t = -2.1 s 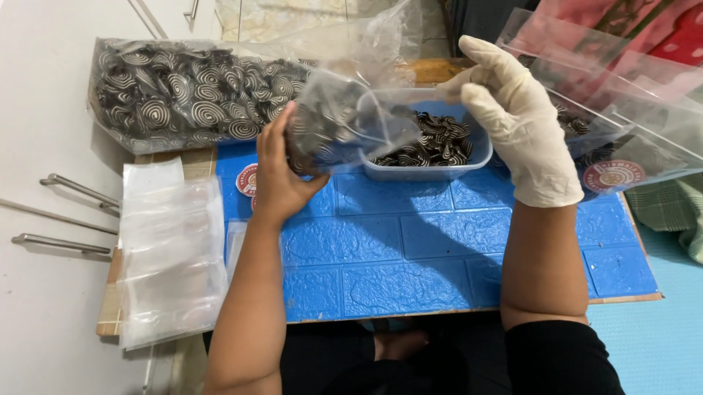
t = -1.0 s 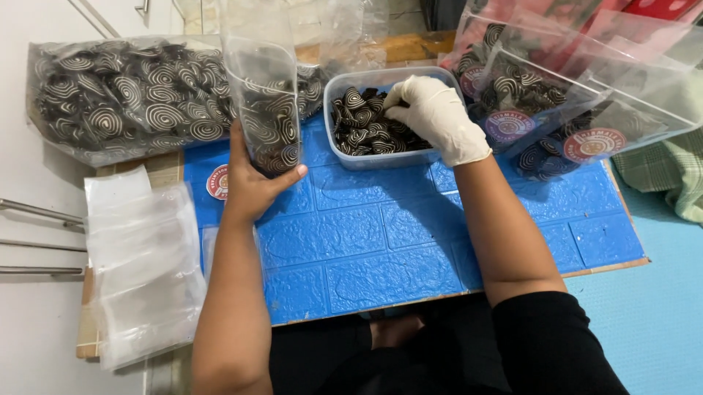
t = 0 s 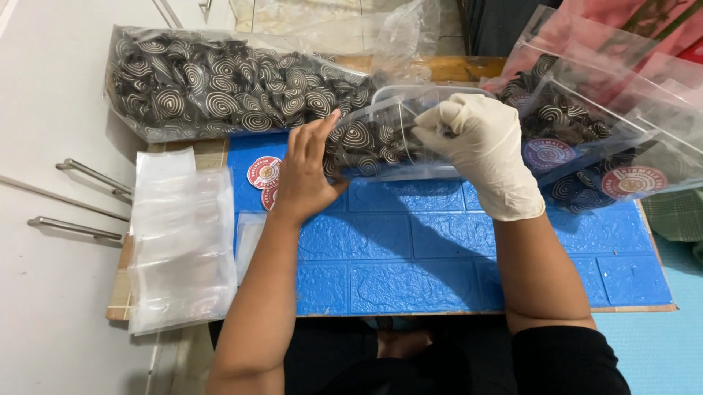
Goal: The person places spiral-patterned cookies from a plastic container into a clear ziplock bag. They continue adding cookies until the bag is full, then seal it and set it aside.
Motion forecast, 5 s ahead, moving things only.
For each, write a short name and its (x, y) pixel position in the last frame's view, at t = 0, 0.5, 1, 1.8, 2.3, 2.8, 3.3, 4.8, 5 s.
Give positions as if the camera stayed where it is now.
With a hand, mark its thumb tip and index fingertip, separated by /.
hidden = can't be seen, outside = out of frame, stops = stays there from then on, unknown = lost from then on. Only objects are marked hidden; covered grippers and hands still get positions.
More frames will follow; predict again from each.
clear ziplock bag of spiral cookies: (376, 138) (372, 142) (372, 139) (377, 128) (364, 160) (375, 165) (388, 155) (362, 157) (366, 157)
dark spiral-patterned cookie: (415, 135) (396, 151) hidden hidden hidden hidden hidden hidden hidden
left hand: (340, 181)/(338, 111) (333, 176)/(333, 109) (337, 178)/(332, 109) (380, 190)/(348, 121) (372, 177)/(347, 119) (362, 158)/(351, 124) (391, 199)/(360, 113) (370, 177)/(349, 132) (374, 174)/(353, 136)
right hand: (416, 131)/(422, 129) (411, 152)/(415, 150) (398, 157)/(410, 151) (368, 147)/(369, 94) (373, 148)/(370, 100) (376, 154)/(379, 111) (440, 138)/(445, 78) (397, 200)/(407, 180) (396, 203)/(390, 173)

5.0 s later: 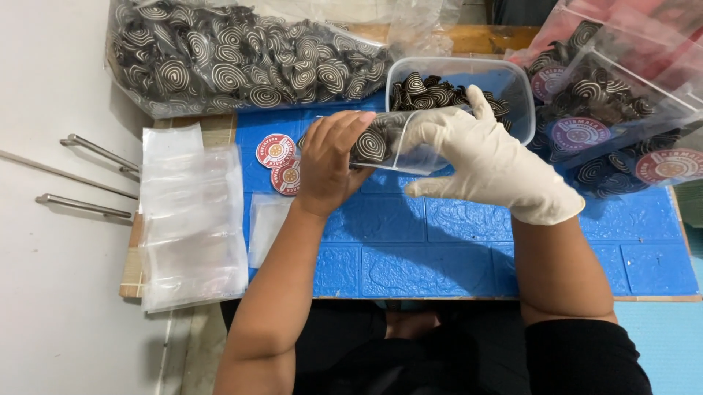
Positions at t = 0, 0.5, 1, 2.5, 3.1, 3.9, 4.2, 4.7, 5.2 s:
clear ziplock bag of spiral cookies: (379, 143) (380, 144) (378, 145) (374, 138) (373, 139) (370, 127) (363, 137) (359, 154) (365, 153)
left hand: (386, 160)/(365, 119) (386, 162)/(367, 119) (384, 165)/(368, 120) (387, 154)/(355, 111) (385, 155)/(357, 114) (381, 158)/(335, 102) (383, 172)/(356, 101) (374, 152)/(365, 117) (376, 163)/(356, 103)
right hand: (410, 193)/(404, 160) (418, 204)/(420, 168) (412, 200)/(393, 154) (410, 174)/(408, 159) (406, 181)/(395, 150) (410, 149)/(409, 118) (408, 151)/(428, 51) (380, 137)/(391, 113) (382, 139)/(393, 107)

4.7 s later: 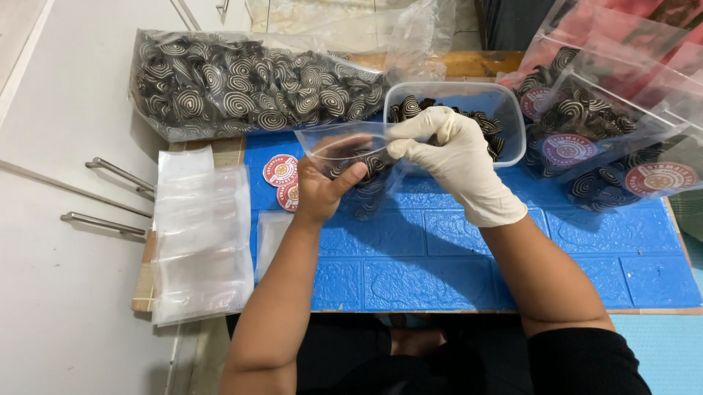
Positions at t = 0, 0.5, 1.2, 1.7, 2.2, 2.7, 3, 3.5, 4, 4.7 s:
clear ziplock bag of spiral cookies: (357, 168) (363, 167) (360, 165) (350, 153) (359, 148) (342, 120) (342, 123) (380, 151) (363, 143) (357, 143)
dark spiral-patterned cookie: hidden hidden hidden hidden hidden (437, 131) (449, 121) (429, 143) (398, 146) hidden
left hand: (371, 166)/(362, 135) (374, 177)/(354, 122) (380, 190)/(362, 127) (366, 173)/(347, 122) (371, 190)/(347, 124) (363, 166)/(321, 116) (364, 165)/(326, 117) (377, 178)/(359, 133) (356, 149)/(351, 127) (339, 142)/(356, 128)
right hand: (376, 152)/(386, 130) (378, 154)/(388, 124) (419, 129)/(414, 103) (433, 150)/(434, 138) (476, 113)/(471, 100) (443, 131)/(437, 122) (457, 118)/(453, 112) (439, 143)/(434, 134) (404, 147)/(400, 140) (404, 162)/(381, 162)

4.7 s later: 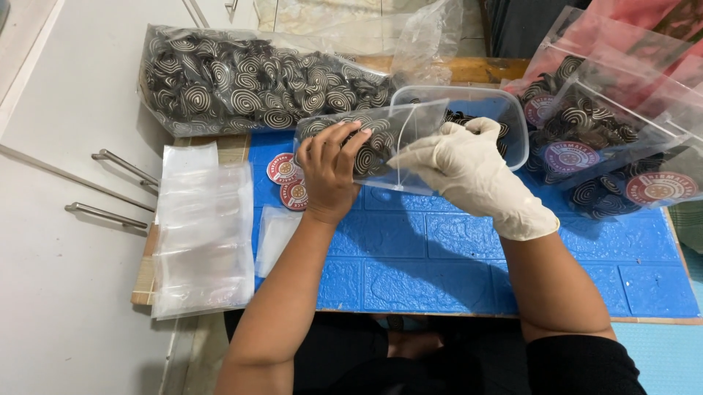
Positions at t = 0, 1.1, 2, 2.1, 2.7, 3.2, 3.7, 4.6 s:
clear ziplock bag of spiral cookies: (371, 145) (384, 198) (396, 173) (399, 166) (371, 150) (362, 156) (357, 127) (343, 118)
left hand: (354, 144)/(372, 130) (377, 170)/(375, 139) (355, 122)/(355, 129) (362, 134)/(359, 124) (377, 170)/(353, 116) (314, 129)/(334, 137) (315, 121)/(324, 127) (288, 111)/(301, 108)
right hand: (418, 166)/(394, 165) (390, 171)/(394, 144) (413, 138)/(423, 125) (414, 131)/(424, 121) (395, 158)/(404, 139) (389, 151)/(395, 145) (391, 137)/(392, 132) (409, 128)/(405, 118)

